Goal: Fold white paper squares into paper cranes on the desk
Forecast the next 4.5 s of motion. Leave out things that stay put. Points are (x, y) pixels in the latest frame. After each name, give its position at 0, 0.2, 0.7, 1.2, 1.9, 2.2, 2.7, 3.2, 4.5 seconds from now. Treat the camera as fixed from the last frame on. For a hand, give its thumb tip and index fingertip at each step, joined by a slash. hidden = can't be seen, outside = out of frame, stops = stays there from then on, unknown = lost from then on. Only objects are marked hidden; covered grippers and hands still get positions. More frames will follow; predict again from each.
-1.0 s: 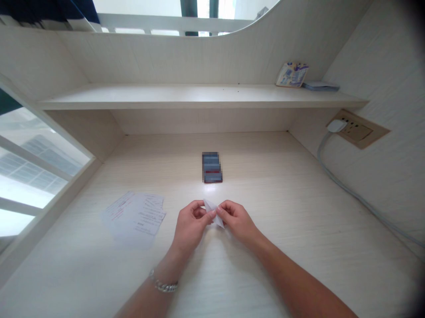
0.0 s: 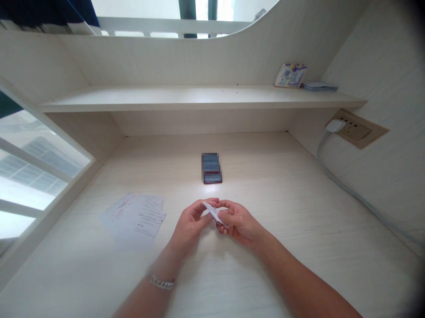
right hand: (219, 214)/(216, 209) (221, 205)/(220, 210) (220, 206)/(220, 200) (220, 209)/(220, 201) (223, 205)/(220, 207) (217, 213)/(223, 209) (219, 210)/(220, 204) (215, 216)/(216, 208) (221, 208)/(223, 203)

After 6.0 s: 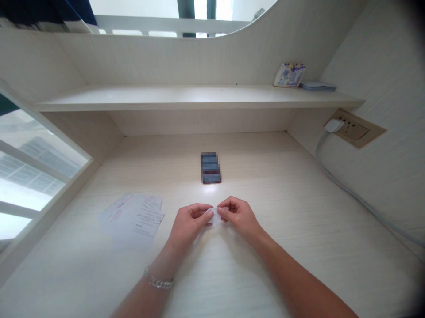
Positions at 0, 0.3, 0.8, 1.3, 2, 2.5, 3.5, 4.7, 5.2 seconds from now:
right hand: (218, 209)/(219, 210) (215, 213)/(215, 214) (217, 211)/(216, 215) (217, 211)/(217, 214) (216, 213)/(214, 207) (219, 208)/(218, 205) (217, 212)/(214, 209) (217, 216)/(214, 214) (214, 214)/(210, 212)

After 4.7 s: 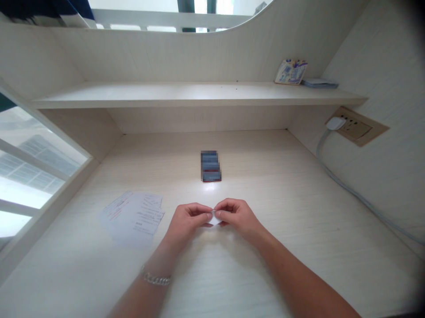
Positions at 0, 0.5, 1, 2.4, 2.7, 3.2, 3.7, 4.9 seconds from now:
left hand: (214, 215)/(214, 212) (212, 213)/(212, 211) (210, 213)/(213, 210) (210, 214)/(213, 211) (210, 213)/(214, 211) (210, 214)/(213, 211) (213, 211)/(214, 209) (212, 213)/(212, 203)

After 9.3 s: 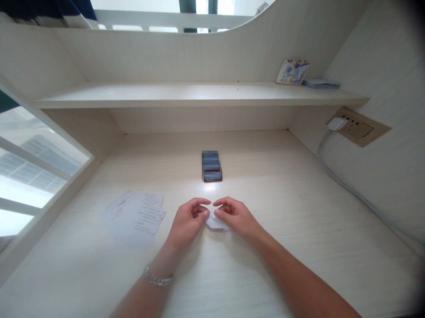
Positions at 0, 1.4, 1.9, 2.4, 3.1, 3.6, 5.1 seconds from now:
left hand: (211, 212)/(211, 203) (214, 213)/(214, 205) (213, 212)/(214, 209) (214, 214)/(213, 212) (214, 214)/(213, 212) (212, 213)/(214, 211) (213, 212)/(209, 206)

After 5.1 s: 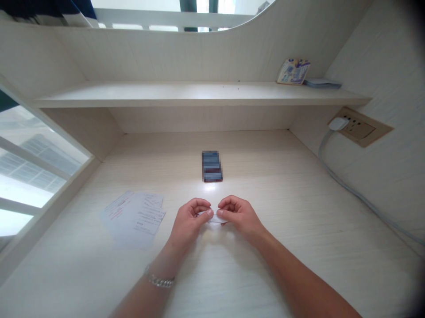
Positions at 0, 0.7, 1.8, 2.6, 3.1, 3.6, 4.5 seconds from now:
partly folded white paper crane: (215, 216) (214, 217) (214, 215) (215, 216) (216, 215) (216, 205) (222, 226)
left hand: (214, 213)/(210, 207) (212, 214)/(212, 203) (213, 211)/(210, 204) (215, 214)/(211, 206) (215, 213)/(212, 206) (213, 208)/(208, 202) (216, 221)/(222, 220)
right hand: (218, 213)/(219, 209) (219, 214)/(218, 208) (216, 217)/(215, 207) (219, 210)/(217, 207) (221, 207)/(217, 203) (218, 208)/(219, 198) (221, 225)/(213, 205)

